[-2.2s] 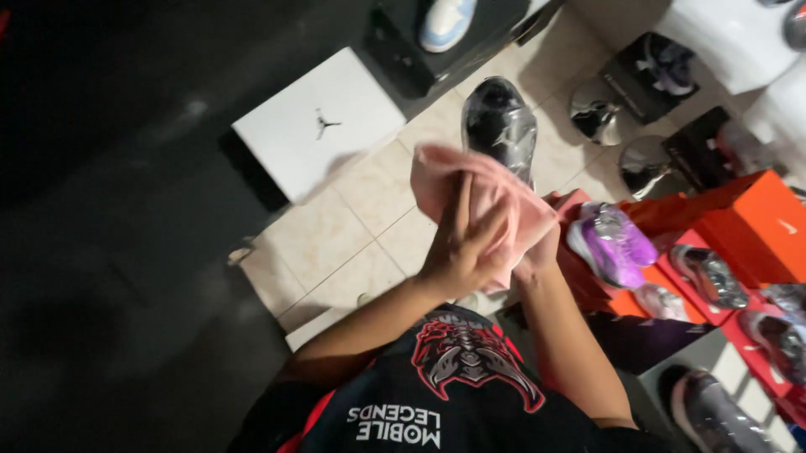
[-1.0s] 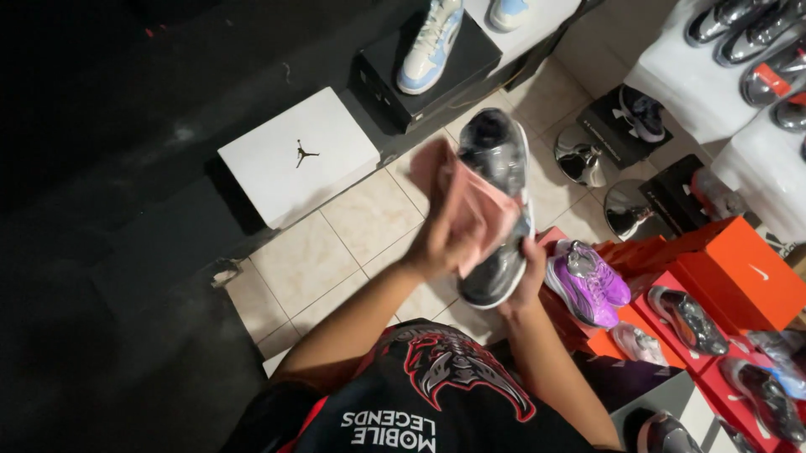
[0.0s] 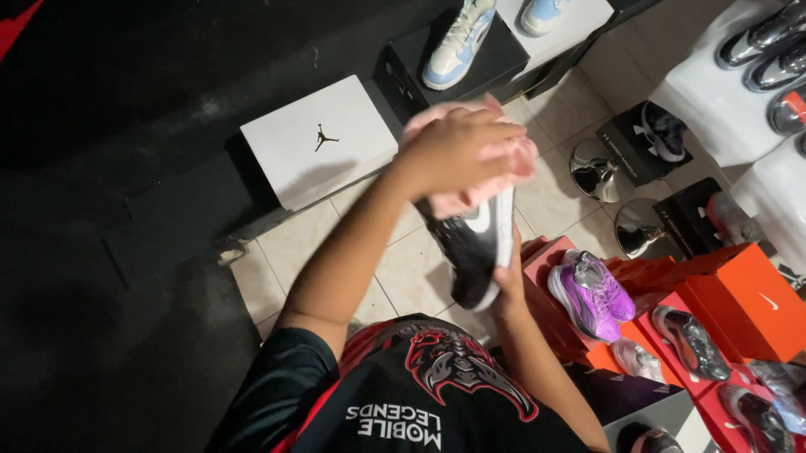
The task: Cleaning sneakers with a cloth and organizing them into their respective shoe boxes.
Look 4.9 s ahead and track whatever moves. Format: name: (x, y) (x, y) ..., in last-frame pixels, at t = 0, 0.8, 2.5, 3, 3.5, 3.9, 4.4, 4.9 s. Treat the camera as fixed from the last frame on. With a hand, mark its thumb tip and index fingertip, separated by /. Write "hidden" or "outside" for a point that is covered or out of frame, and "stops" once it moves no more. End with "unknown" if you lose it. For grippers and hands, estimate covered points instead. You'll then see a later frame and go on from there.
pink cloth: (476, 157) (469, 184) (497, 140) (530, 202) (503, 210) (476, 127) (511, 150) (530, 213)
black sneaker in plastic wrap: (476, 233) (522, 213) (518, 238) (590, 192) (569, 159) (510, 269) (553, 221) (590, 167)
left hand: (512, 165)/(530, 136) (478, 162)/(487, 107) (480, 112)/(533, 114) (568, 266)/(556, 182) (550, 268)/(542, 213) (568, 190)/(566, 149) (519, 149)/(545, 142) (544, 242)/(548, 202)
right hand: (498, 273)/(495, 223) (539, 273)/(521, 213) (576, 258)/(509, 211) (600, 246)/(545, 188) (576, 273)/(575, 229) (555, 314)/(541, 258) (571, 264)/(533, 219) (548, 214)/(564, 229)

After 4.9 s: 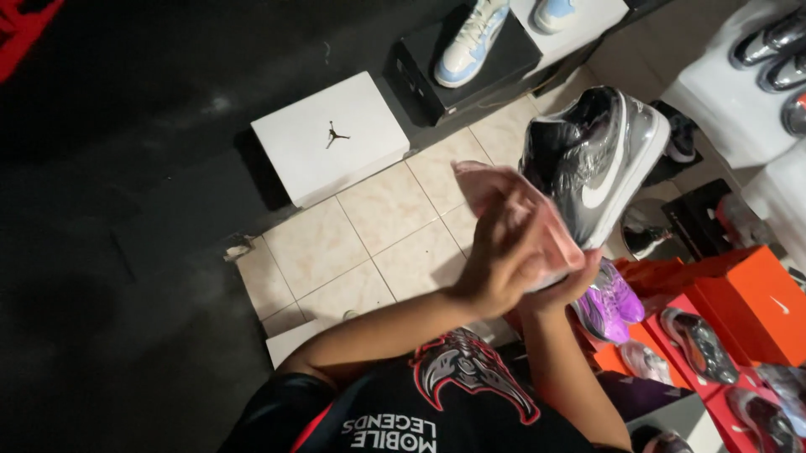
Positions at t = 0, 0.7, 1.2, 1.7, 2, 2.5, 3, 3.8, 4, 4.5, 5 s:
pink cloth: (529, 220) (544, 154) (502, 189) (495, 203) (493, 201) (479, 145) (488, 143) (485, 159) (503, 236) (467, 214) (479, 185)
black sneaker in plastic wrap: (589, 176) (538, 235) (569, 180) (559, 225) (558, 216) (482, 280) (476, 276) (469, 283) (509, 192) (508, 184) (530, 173)
left hand: (542, 249)/(547, 209) (540, 167)/(585, 123) (530, 219)/(483, 146) (519, 232)/(519, 197) (508, 234)/(506, 192) (534, 259)/(558, 191) (525, 243)/(545, 202) (515, 254)/(531, 234) (514, 319)/(523, 302) (501, 273)/(514, 251) (527, 248)/(534, 202)
right hand: (547, 221)/(563, 238) (560, 298)/(529, 228) (540, 244)/(601, 196) (564, 215)/(546, 188) (564, 211)/(538, 199) (495, 252)/(508, 217) (515, 249)/(482, 244) (516, 253)/(469, 263) (534, 237)/(490, 252) (507, 244)/(462, 226) (523, 220)/(504, 205)

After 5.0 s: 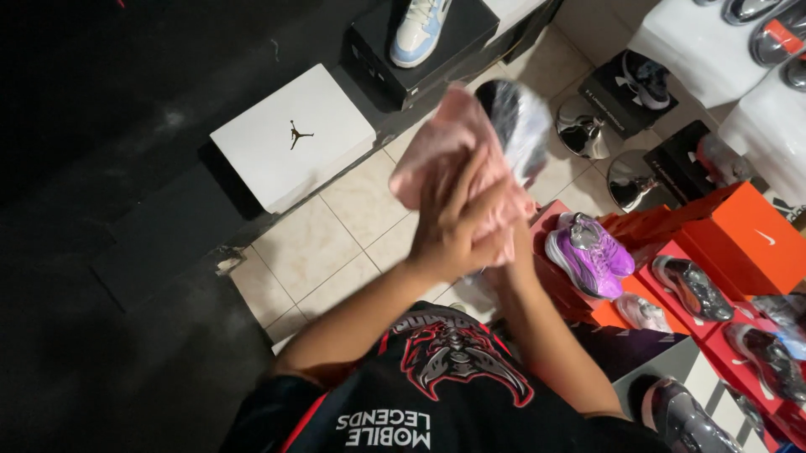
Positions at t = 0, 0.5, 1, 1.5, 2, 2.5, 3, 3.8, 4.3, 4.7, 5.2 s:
pink cloth: (456, 164) (438, 210) (451, 167) (448, 147) (434, 175) (409, 155) (367, 257) (219, 164) (183, 174) (206, 229) (185, 194)
black sneaker in plastic wrap: (510, 145) (510, 168) (522, 178) (486, 208) (498, 149) (449, 246) (395, 167) (157, 74) (129, 82) (130, 87) (102, 106)
left hand: (512, 223)/(513, 176) (448, 216)/(444, 169) (446, 159)/(450, 114) (452, 176)/(476, 120) (505, 235)/(526, 209) (478, 162)/(479, 146) (368, 249)/(367, 218) (240, 165)/(203, 119) (196, 165)/(144, 131) (196, 207)/(179, 203) (184, 176)/(157, 154)
right hand: (507, 194)/(487, 180) (568, 180)/(553, 140) (546, 193)/(513, 171) (513, 189)/(475, 185) (519, 188)/(492, 180) (473, 229)/(474, 210) (446, 170)/(443, 153) (287, 60)/(295, 41) (250, 80)/(253, 47) (243, 91)/(241, 30) (246, 90)/(239, 33)

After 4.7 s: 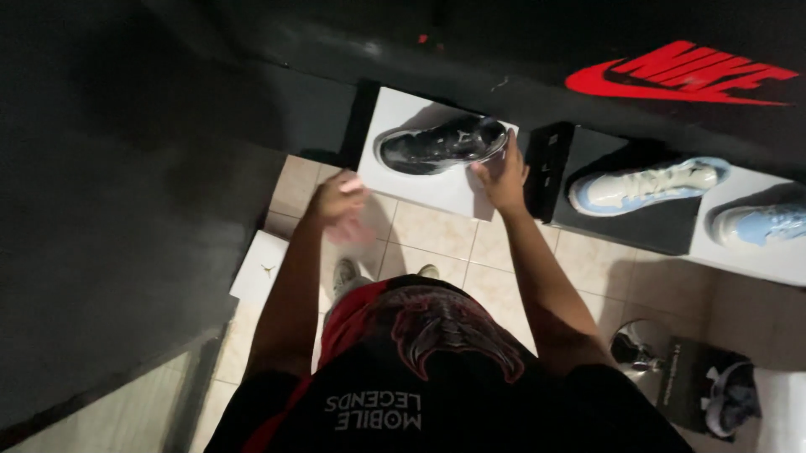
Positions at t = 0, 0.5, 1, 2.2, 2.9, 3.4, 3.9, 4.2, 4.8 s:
pink cloth: (350, 220) (370, 196) (368, 225) (404, 211) (415, 215) (404, 274) (386, 328) (401, 331) (442, 327)
black sneaker in plastic wrap: (441, 146) (453, 153) (639, 155) stops
white Jordan shoe box: (437, 152) (437, 152) (452, 166) (480, 153) (617, 167) stops
left hand: (361, 202)/(353, 187) (382, 185)/(382, 158) (380, 186)/(375, 187) (413, 180)/(409, 177) (417, 173)/(412, 173) (367, 231)/(382, 221) (357, 330)/(355, 309) (367, 376)/(370, 350) (424, 382)/(419, 384)
right hand: (471, 165)/(512, 130) (474, 166)/(509, 131) (467, 229)/(478, 211) (476, 243)/(498, 200) (477, 243)/(491, 212) (420, 281)/(416, 244) (402, 322)/(381, 298) (406, 330)/(388, 309) (440, 329)/(438, 323)

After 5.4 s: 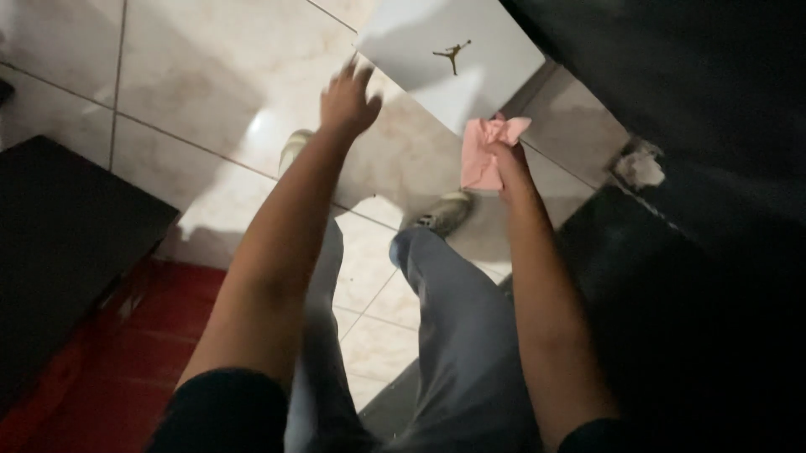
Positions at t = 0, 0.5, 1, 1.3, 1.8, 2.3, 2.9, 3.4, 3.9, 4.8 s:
pink cloth: (489, 151) (482, 146) (483, 209) (536, 408) hidden hidden hidden hidden outside hidden
white Jordan shoe box: (451, 57) (429, 80) (435, 133) (485, 303) hidden hidden hidden hidden hidden hidden
left hand: (377, 96)/(370, 69) (384, 64)/(348, 41) (368, 130)/(336, 98) (383, 243)/(337, 184) unknown
right hand: (482, 149)/(486, 140) (479, 141)/(482, 135) (482, 193)/(483, 195) (531, 386)/(525, 378) unknown

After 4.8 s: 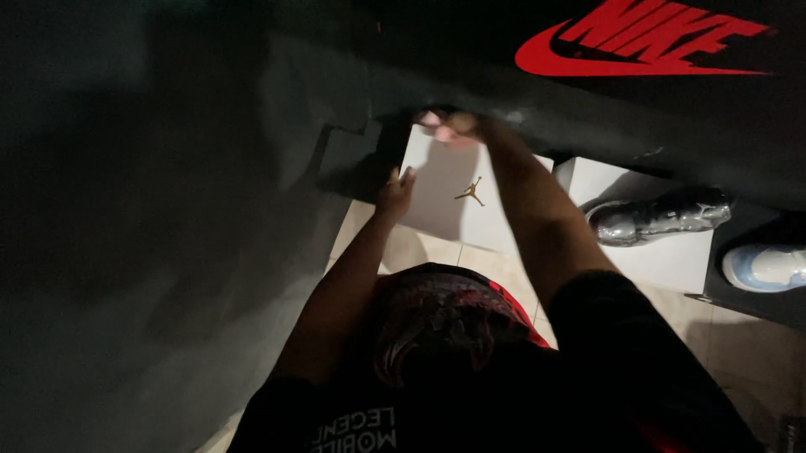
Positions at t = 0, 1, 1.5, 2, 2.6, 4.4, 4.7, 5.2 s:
pink cloth: (447, 128) (451, 130) (488, 173) (470, 170) (474, 174) (452, 193) (516, 156) (513, 172)
left hand: (411, 167)/(400, 171) (403, 164)/(397, 166) (404, 158)/(402, 169) (409, 170)/(410, 179) (406, 171)/(403, 176) (427, 171)/(407, 176) (428, 147)/(423, 163) (414, 160)/(414, 174)
right hand: (443, 122)/(433, 119) (444, 137)/(439, 130) (470, 188)/(480, 173) (458, 213)/(452, 185) (514, 110)/(507, 110) (438, 210)/(440, 181) (488, 171)/(499, 148) (496, 196)/(507, 172)

